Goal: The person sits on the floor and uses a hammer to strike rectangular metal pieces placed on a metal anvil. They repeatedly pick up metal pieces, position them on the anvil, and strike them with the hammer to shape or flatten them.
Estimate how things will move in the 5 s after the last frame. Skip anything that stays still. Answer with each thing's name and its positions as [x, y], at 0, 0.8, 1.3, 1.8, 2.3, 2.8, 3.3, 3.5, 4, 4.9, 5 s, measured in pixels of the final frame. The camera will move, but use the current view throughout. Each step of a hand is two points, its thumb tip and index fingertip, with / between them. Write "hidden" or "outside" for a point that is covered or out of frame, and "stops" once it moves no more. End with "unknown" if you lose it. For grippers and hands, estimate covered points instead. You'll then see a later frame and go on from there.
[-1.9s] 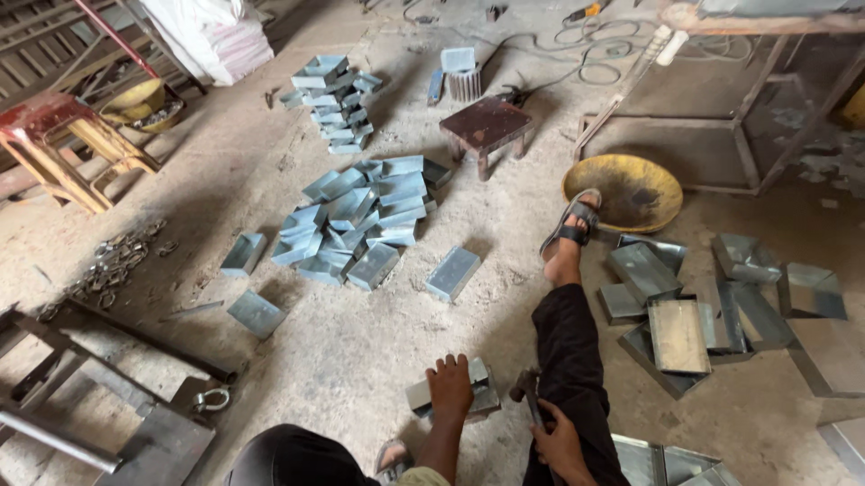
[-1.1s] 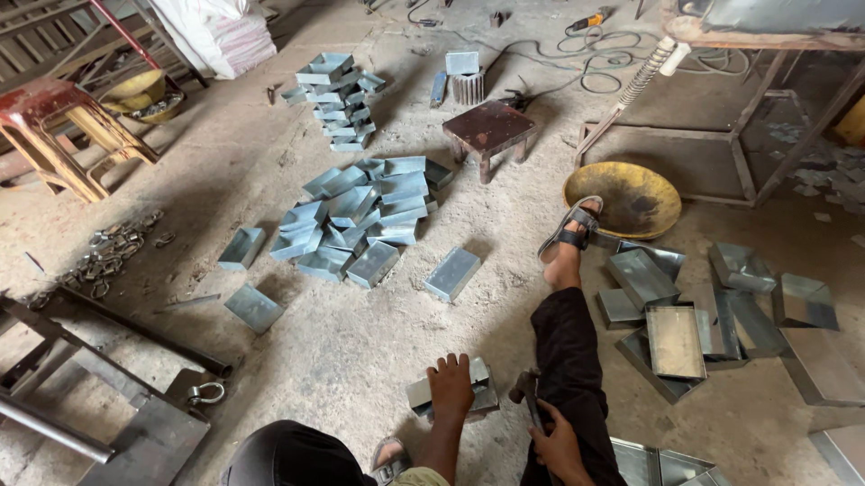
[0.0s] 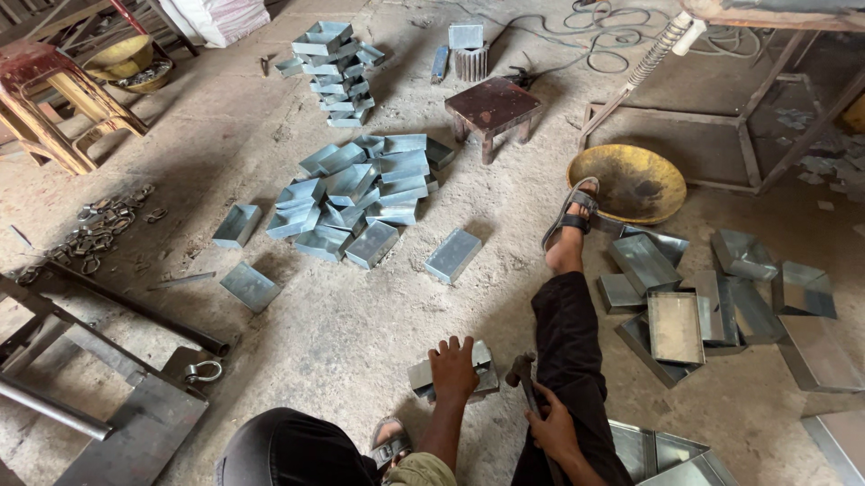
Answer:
ball-peen hammer: [532, 401] [539, 409] [551, 412] [518, 352] [474, 366] [557, 356] [551, 384] [547, 395] [536, 400] [524, 388] [530, 384]
rectangular sheet-metal tray: [450, 369] [454, 369] [482, 352] [496, 357] [496, 351] [459, 374] [453, 383] [449, 372] [456, 343] stops
left hand: [469, 372]/[468, 341] [467, 356]/[469, 344] [469, 367]/[454, 348] [479, 375]/[468, 357] [481, 371]/[468, 355] [475, 354]/[472, 345] [466, 361]/[463, 349] [459, 358]/[451, 337] [463, 364]/[470, 333] [466, 364]/[461, 335] [464, 365]/[460, 338]
right hand: [525, 412]/[534, 383] [529, 413]/[538, 383] [543, 425]/[553, 393] [512, 400]/[525, 358] [475, 394]/[472, 360] [552, 382]/[566, 347] [550, 412]/[556, 376] [548, 419]/[553, 385] [533, 418]/[537, 388] [525, 406]/[528, 377] [530, 408]/[535, 378]

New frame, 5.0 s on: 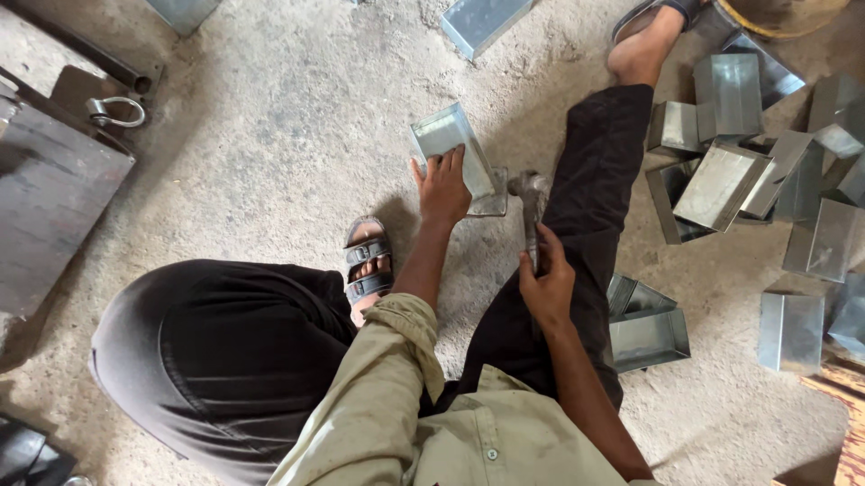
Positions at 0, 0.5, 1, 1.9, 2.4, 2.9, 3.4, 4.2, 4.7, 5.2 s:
ball-peen hammer: [531, 232] [532, 249] [540, 240] [527, 248] [523, 256] [531, 244] [528, 251] [570, 227] [584, 217] [580, 221]
rectangular sheet-metal tray: [453, 155] [442, 180] [453, 181] [437, 186] [439, 192] [443, 189] [442, 186] [455, 203] stops
left hand: [456, 183]/[459, 149] [459, 193]/[448, 175] [449, 217]/[448, 201] [461, 217]/[449, 205] [464, 217]/[457, 210] [467, 217]/[461, 210] [468, 215]/[460, 206] [482, 170]/[466, 199] stops
right hand: [522, 256]/[539, 227] [523, 260]/[536, 234] [531, 249]/[544, 223] [516, 256]/[531, 229] [512, 275]/[527, 244] [523, 267]/[538, 234] [521, 270]/[533, 240] [561, 259]/[579, 228] [575, 252]/[593, 222] [568, 262]/[583, 235]

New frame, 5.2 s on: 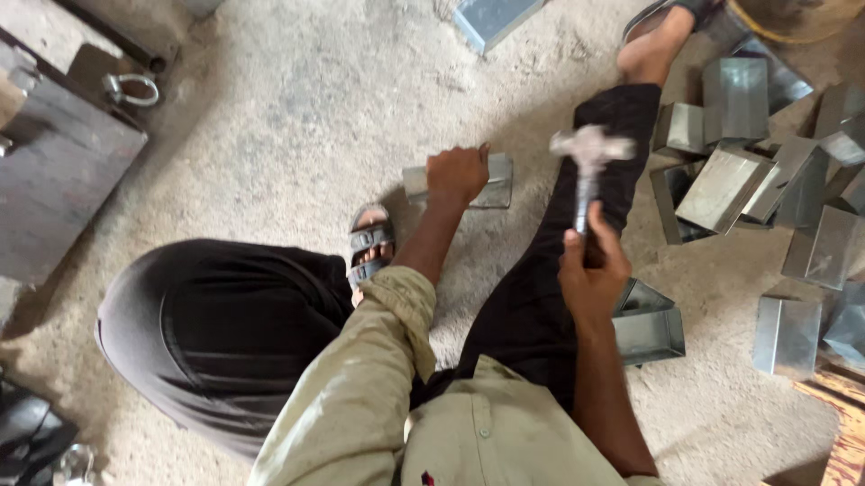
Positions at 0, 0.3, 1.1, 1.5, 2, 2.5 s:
ball-peen hammer: [585, 197] [547, 209] [490, 233] [512, 231] [540, 229] [531, 236]
rectangular sheet-metal tray: [458, 175] [454, 175] [494, 156] [496, 153] [452, 165] [464, 167]
left hand: [487, 142]/[471, 169] [486, 140]/[470, 170] [454, 151]/[470, 168] [459, 158]/[466, 152] [484, 170]/[478, 169] [330, 98]/[374, 101]
right hand: [571, 238]/[588, 212] [543, 232]/[552, 206] [487, 263]/[499, 237] [510, 256]/[519, 231] [530, 238]/[545, 216] [525, 242]/[536, 221]

